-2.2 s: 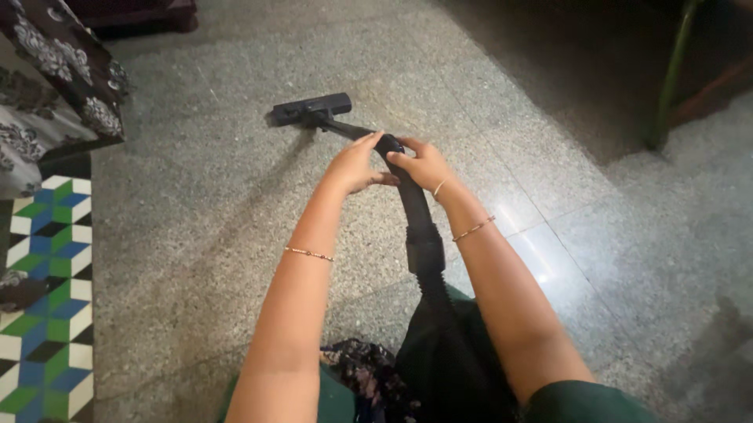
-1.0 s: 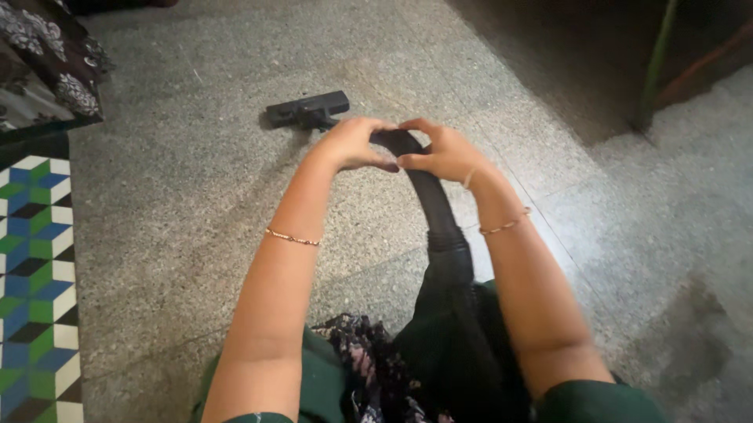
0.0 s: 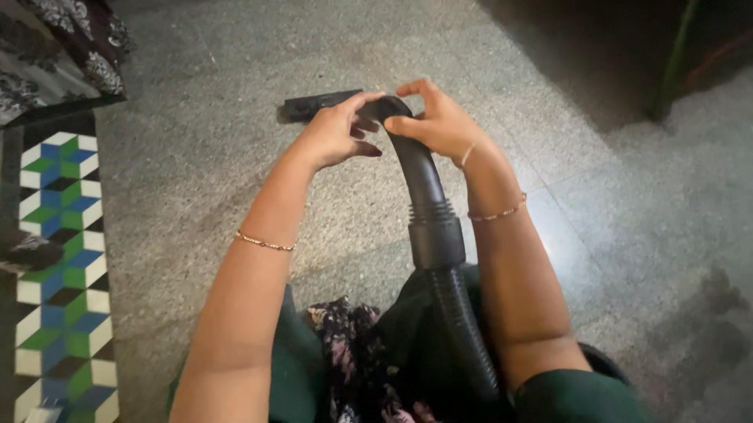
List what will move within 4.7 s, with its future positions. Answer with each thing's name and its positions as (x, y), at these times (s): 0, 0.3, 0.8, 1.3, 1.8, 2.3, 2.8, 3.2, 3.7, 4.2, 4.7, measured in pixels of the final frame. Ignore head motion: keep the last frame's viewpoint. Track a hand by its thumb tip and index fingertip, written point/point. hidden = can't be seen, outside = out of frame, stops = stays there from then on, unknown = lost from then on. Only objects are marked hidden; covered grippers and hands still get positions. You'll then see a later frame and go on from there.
black vacuum cleaner wand with floor head and hose: (392, 110) (376, 118) (370, 99) (342, 93) (383, 104) (367, 86) (369, 109) (392, 131) (366, 104) (387, 123) (391, 126)
left hand: (379, 158)/(379, 96) (367, 157)/(374, 99) (367, 144)/(360, 82) (342, 136)/(328, 80) (366, 131)/(366, 85) (367, 140)/(359, 93) (364, 139)/(361, 94) (386, 160)/(386, 129) (367, 142)/(356, 91) (380, 147)/(369, 110) (386, 156)/(375, 115)
right hand: (390, 127)/(402, 94) (376, 140)/(394, 99) (365, 116)/(382, 90) (336, 120)/(353, 104) (380, 128)/(393, 118) (362, 109)/(375, 93) (367, 142)/(379, 106) (390, 161)/(396, 123) (357, 117)/(362, 94) (380, 133)/(385, 113) (382, 138)/(387, 117)

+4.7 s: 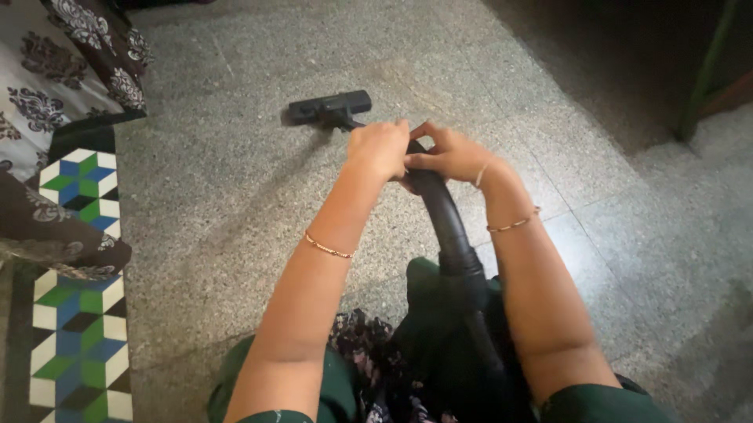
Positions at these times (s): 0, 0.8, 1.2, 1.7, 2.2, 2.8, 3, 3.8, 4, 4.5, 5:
black vacuum cleaner wand with floor head and hose: (415, 150) (398, 131) (441, 150) (378, 120) (376, 109) (407, 130) (386, 120) (391, 148) (395, 167) (376, 132) (382, 127)
left hand: (408, 180)/(399, 138) (385, 135)/(386, 124) (422, 138)/(421, 133) (378, 154)/(366, 108) (379, 152)/(364, 93) (402, 169)/(396, 120) (381, 155)/(383, 98) (375, 158)/(387, 124) (379, 170)/(389, 137) (374, 144)/(371, 112) (380, 143)/(376, 112)
right hand: (407, 164)/(411, 140) (389, 135)/(398, 122) (433, 138)/(431, 127) (372, 125)/(378, 111) (375, 120)/(385, 110) (406, 159)/(408, 127) (381, 150)/(388, 120) (390, 185)/(401, 121) (395, 209)/(399, 136) (373, 153)/(384, 118) (379, 132)/(381, 117)

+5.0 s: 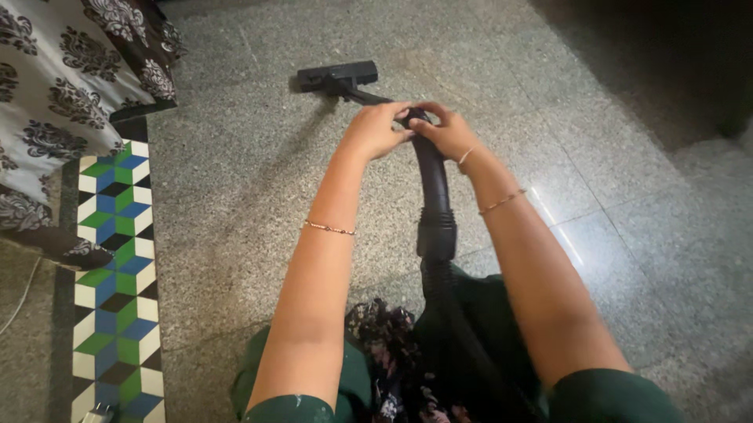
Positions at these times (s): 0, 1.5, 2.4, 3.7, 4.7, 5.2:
black vacuum cleaner wand with floor head and hose: (415, 119) (410, 118) (393, 117) (374, 245) (383, 170) (340, 101)
left hand: (413, 135)/(410, 103) (418, 144)/(401, 111) (401, 131)/(386, 104) (383, 166)/(367, 146) (355, 135)/(360, 145) (335, 127)/(335, 129)
right hand: (412, 123)/(415, 108) (406, 121)/(413, 108) (404, 122)/(402, 102) (400, 205)/(395, 146) (389, 215)/(398, 157) (347, 132)/(358, 87)

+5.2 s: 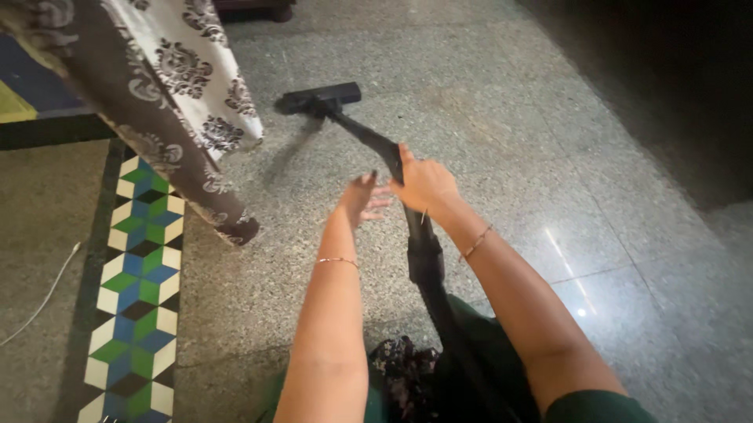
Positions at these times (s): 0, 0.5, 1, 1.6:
black vacuum cleaner wand with floor head and hose: (389, 153) (384, 156) (456, 203) (424, 221)
left hand: (376, 173)/(374, 174) (366, 171)/(369, 172) (407, 173)/(414, 168) (413, 205)/(419, 200)
right hand: (394, 183)/(408, 140) (380, 185)/(398, 146) (466, 254)/(469, 198) (432, 249)/(422, 213)

